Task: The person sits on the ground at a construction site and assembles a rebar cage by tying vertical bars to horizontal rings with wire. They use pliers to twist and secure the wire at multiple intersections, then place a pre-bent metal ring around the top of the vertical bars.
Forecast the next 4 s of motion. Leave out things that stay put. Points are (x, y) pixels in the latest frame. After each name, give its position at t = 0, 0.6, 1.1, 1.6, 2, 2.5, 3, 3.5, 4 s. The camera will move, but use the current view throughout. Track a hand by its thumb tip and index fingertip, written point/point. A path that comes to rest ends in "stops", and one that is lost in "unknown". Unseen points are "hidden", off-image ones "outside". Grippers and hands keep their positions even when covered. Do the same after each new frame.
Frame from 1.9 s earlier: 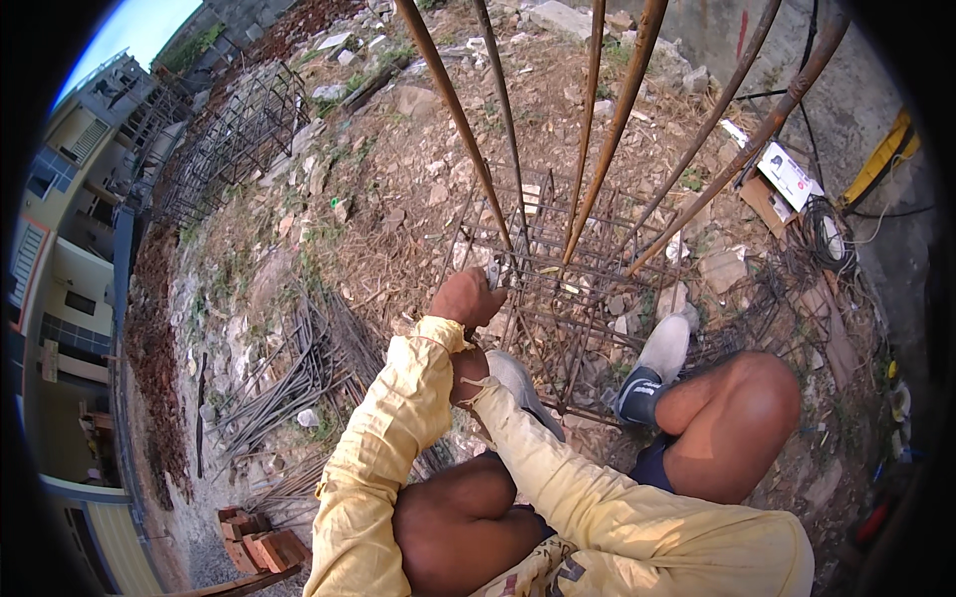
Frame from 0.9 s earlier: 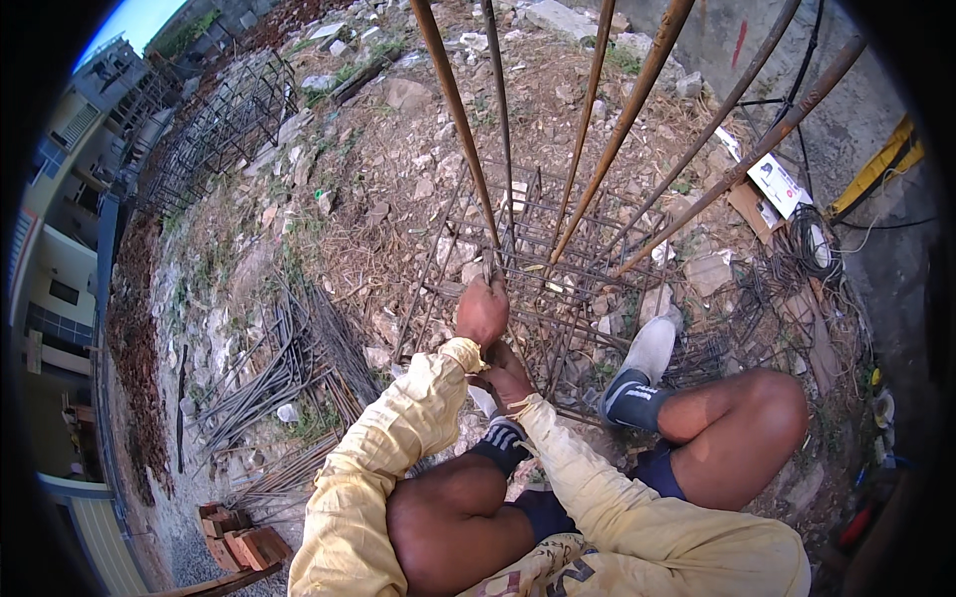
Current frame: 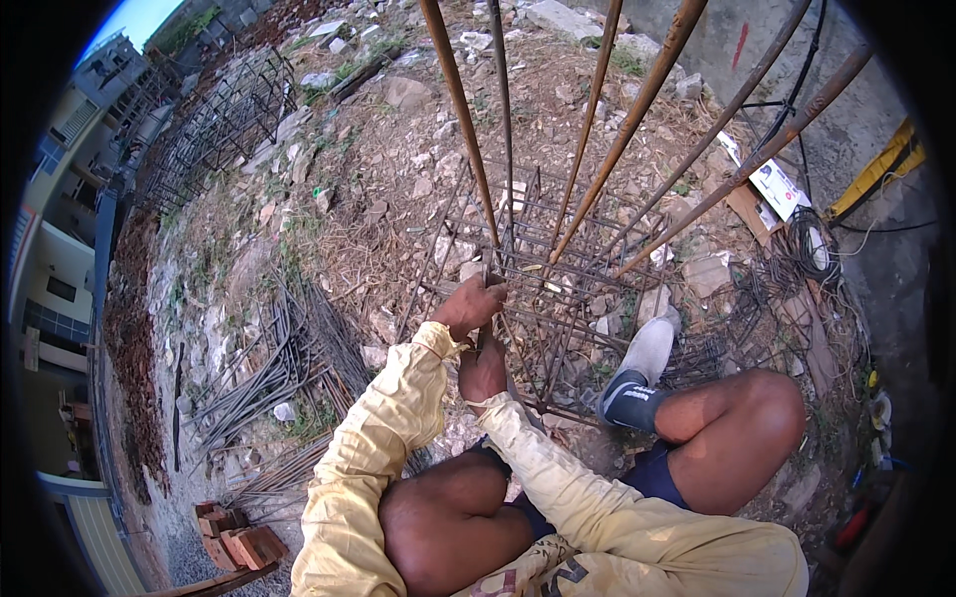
steel tying pliers: (487, 306) (483, 272) (487, 271) (485, 271) (484, 271) (485, 304) (486, 341) (480, 327) hidden
left hand: (503, 291)/(502, 294) (498, 280)/(494, 292) (495, 280)/(485, 281) (492, 283)/(481, 267) (493, 285)/(484, 282) (499, 280)/(474, 288) (503, 287)/(493, 313) (507, 303)/(478, 325) (501, 298)/(485, 301)
right hand: (462, 345)/(479, 319) (460, 345)/(476, 327) (457, 342)/(471, 325) (452, 346)/(464, 329) (448, 349)/(464, 337) (456, 344)/(462, 351) (471, 353)/(460, 365) (458, 345)/(453, 356) (464, 354)/(471, 351)

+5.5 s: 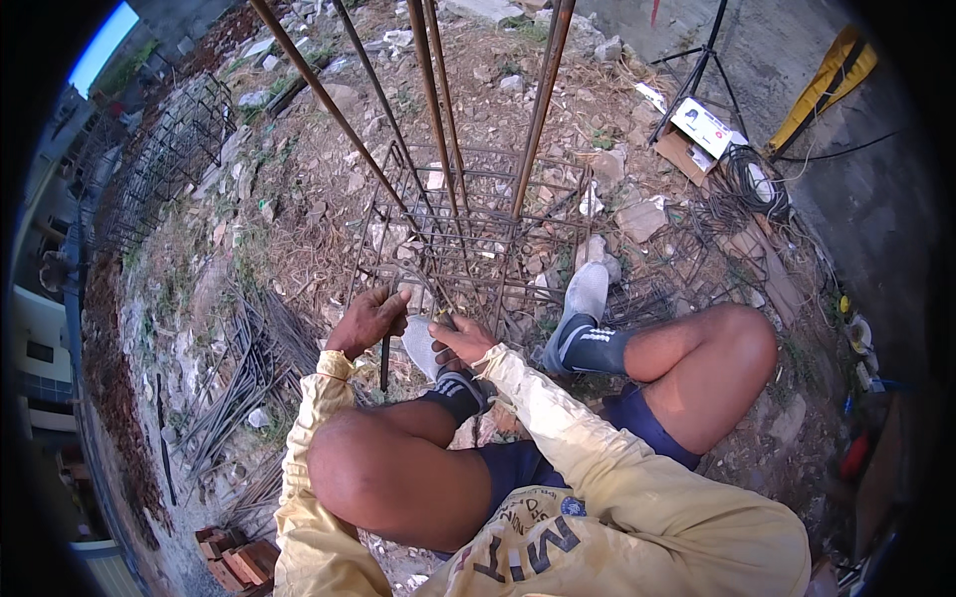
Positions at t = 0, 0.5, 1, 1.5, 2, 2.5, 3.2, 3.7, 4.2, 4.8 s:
steel tying pliers: (388, 325) (385, 290) (389, 331) (402, 327) (401, 318) (392, 327) (227, 166) outside hidden outside
rectangular bent metal ring: hidden hidden hidden hidden hidden (667, 274) (748, 83) hidden hidden hidden
left hand: (405, 294)/(395, 313) (387, 311)/(398, 293) (389, 333)/(395, 315) (380, 311)/(383, 319) (381, 305)/(387, 313) (380, 308)/(386, 322) (208, 108)/(245, 93) unknown
right hand: (432, 319)/(433, 337) (819, 265)/(795, 243) (662, 314)/(662, 320) (644, 304)/(650, 303) (637, 302)/(646, 286) (678, 274)/(683, 274) (853, 63)/(827, 51) unknown

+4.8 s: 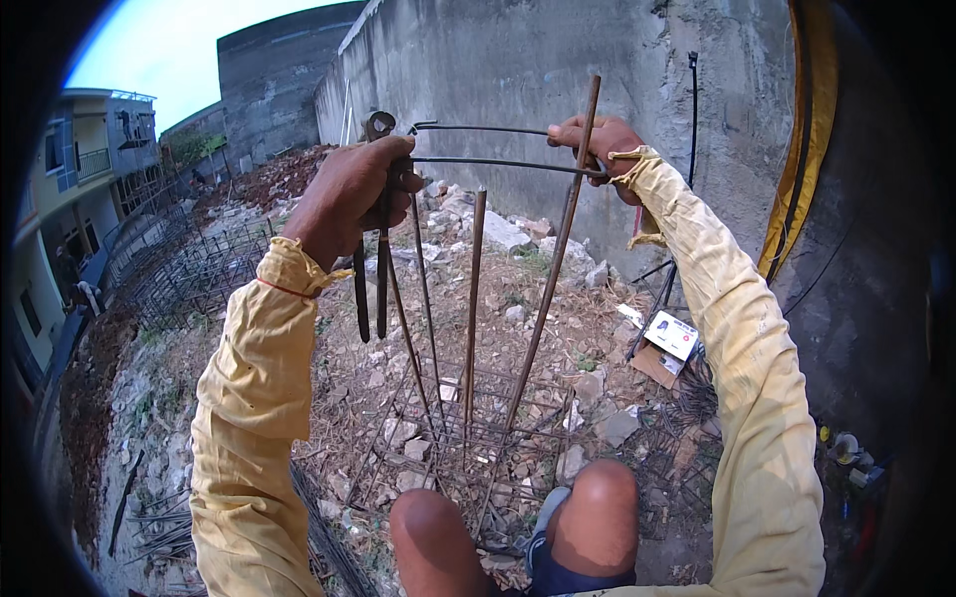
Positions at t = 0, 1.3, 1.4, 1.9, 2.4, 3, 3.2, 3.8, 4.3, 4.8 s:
steel tying pliers: (376, 224) (365, 259) (371, 261) (370, 283) (369, 285) (374, 288) (378, 288) (377, 297) (388, 323) (380, 356)
rectangular bent metal ring: (505, 149) (473, 190) (472, 191) (489, 202) (488, 203) (479, 210) (477, 216) (464, 230) (472, 246) (477, 264)
left hand: (411, 141)/(407, 166) (388, 184)/(389, 206) (386, 188)/(386, 210) (392, 202)/(387, 218) (390, 201)/(386, 215) (392, 213)/(392, 225) (393, 211)/(393, 222) (380, 224)/(381, 240) (382, 251)/(392, 257) (364, 283)/(377, 290)
right hand: (550, 129)/(556, 144) (529, 155)/(542, 178) (525, 155)/(542, 180) (550, 170)/(571, 189) (558, 171)/(564, 188) (574, 176)/(556, 187) (571, 190)/(555, 198) (573, 211)/(548, 207) (569, 233)/(545, 226) (564, 207)/(535, 247)

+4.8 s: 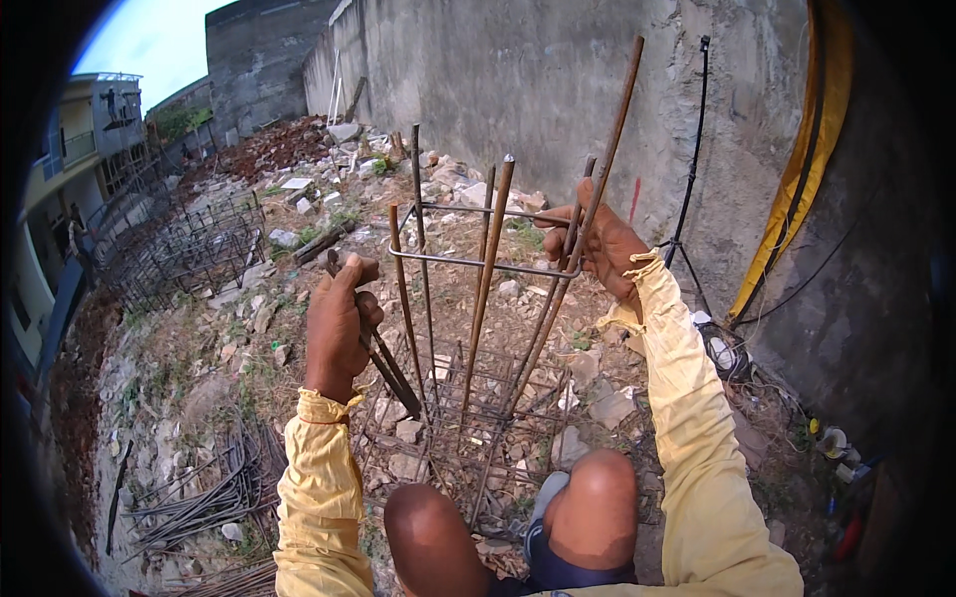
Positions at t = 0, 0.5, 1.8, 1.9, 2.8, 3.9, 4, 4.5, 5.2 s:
steel tying pliers: (373, 343) (384, 292) (391, 270) (390, 271) (389, 269) (387, 258) (385, 258) (388, 267) (369, 319)
rectangular bent metal ring: (484, 240) (480, 238) (484, 206) (483, 204) (488, 205) (488, 201) (486, 200) (489, 211) (473, 286)
left hand: (354, 261)/(369, 268) (391, 205)/(399, 225) (392, 173)/(401, 193) (389, 174)/(398, 195) (389, 175)/(397, 196) (387, 173)/(391, 194) (385, 171)/(390, 193) (394, 180)/(390, 201) (411, 250)/(398, 277)
right hand: (588, 182)/(548, 224) (587, 193)/(553, 212) (600, 156)/(545, 179) (581, 165)/(541, 175) (560, 201)/(494, 180) (552, 192)/(510, 168) (550, 192)/(507, 168) (547, 193)/(513, 178) (541, 276)/(531, 265)

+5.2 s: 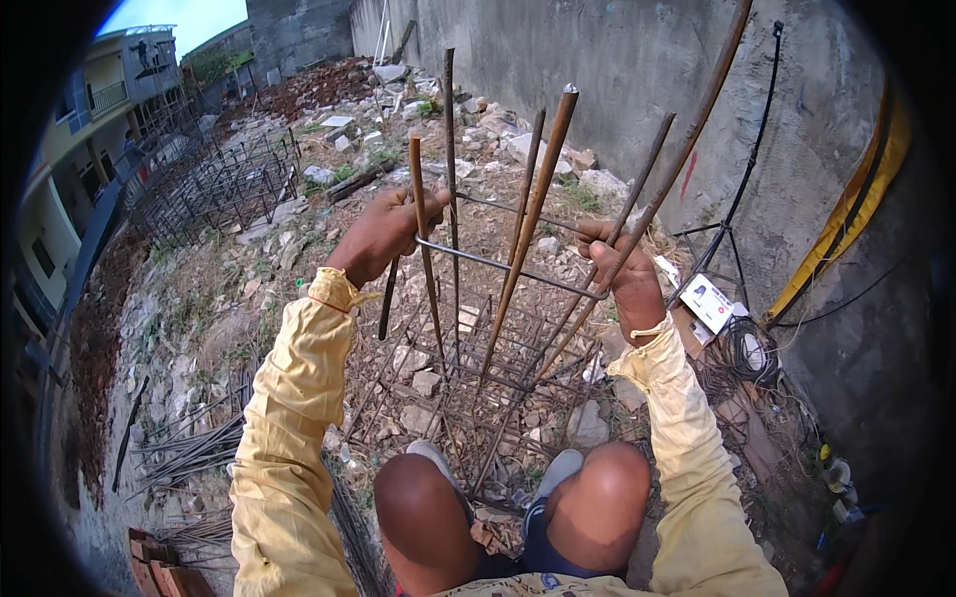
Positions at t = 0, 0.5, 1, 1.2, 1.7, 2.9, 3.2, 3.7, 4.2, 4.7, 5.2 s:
steel tying pliers: (393, 269) (396, 285) (419, 302) (414, 300) (424, 311) (489, 281) (456, 285) (656, 337) (523, 347) (478, 321) (480, 331)
rectangular bent metal ring: (515, 245) (515, 258) (512, 286) (508, 284) (508, 298) (515, 298) (506, 293) (513, 305) (506, 306) stops
left hand: (448, 196)/(431, 224) (455, 206)/(443, 235) (448, 236)/(444, 267) (449, 237)/(440, 266) (447, 259)/(441, 284) (431, 260)/(453, 282) (424, 256)/(447, 257) (445, 256)/(463, 249) (448, 263)/(465, 253) (430, 268)/(454, 266) (437, 273)/(459, 271)
right hand: (595, 244)/(584, 230) (590, 267)/(585, 244) (586, 287)/(580, 267) (576, 297)/(575, 270) (575, 303)/(575, 269) (443, 320)/(448, 355) (424, 328)/(429, 358) (515, 399)/(509, 408) (503, 368)/(500, 400) (452, 347)/(449, 375) (449, 360)/(450, 390)

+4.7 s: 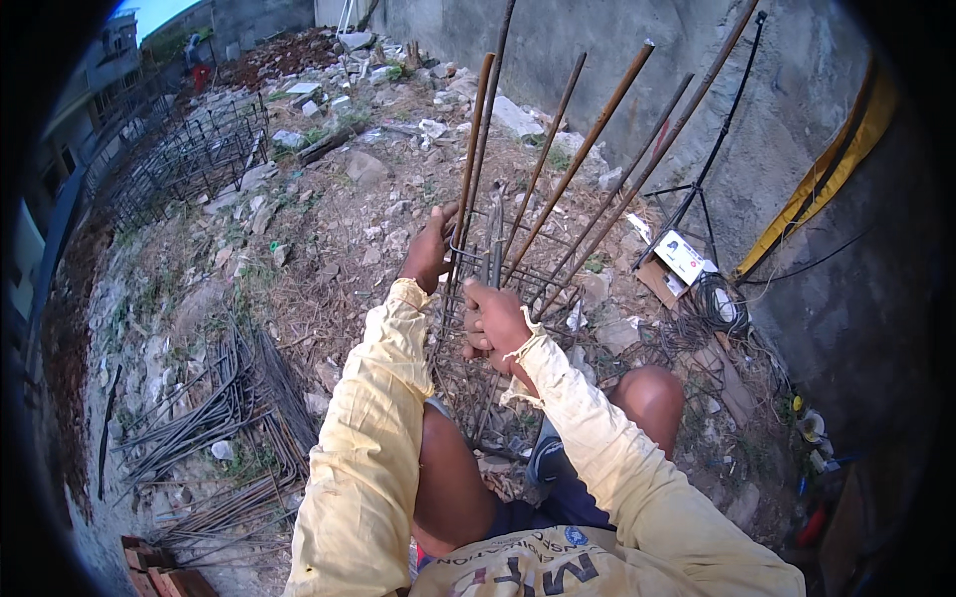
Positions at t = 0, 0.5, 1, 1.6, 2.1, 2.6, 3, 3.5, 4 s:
steel tying pliers: (494, 246) (491, 260) (530, 285) (531, 284) (554, 315) (574, 350) (596, 310) (569, 280) (579, 295)
left hand: (437, 202)/(455, 204) (441, 209)/(458, 210) (454, 215)/(460, 213) (461, 228)/(462, 222) (454, 221)/(464, 232) (446, 220)/(453, 240) (445, 220)/(445, 245) (439, 222)/(435, 245) (446, 226)/(444, 244)
right hand: (469, 273)/(467, 302) (461, 290)/(465, 319) (523, 297)/(524, 329) (512, 304)/(512, 332) (512, 371)/(514, 372) (554, 372)/(558, 379) (611, 336)/(616, 333) (576, 291)/(586, 295) (584, 304)/(588, 309)

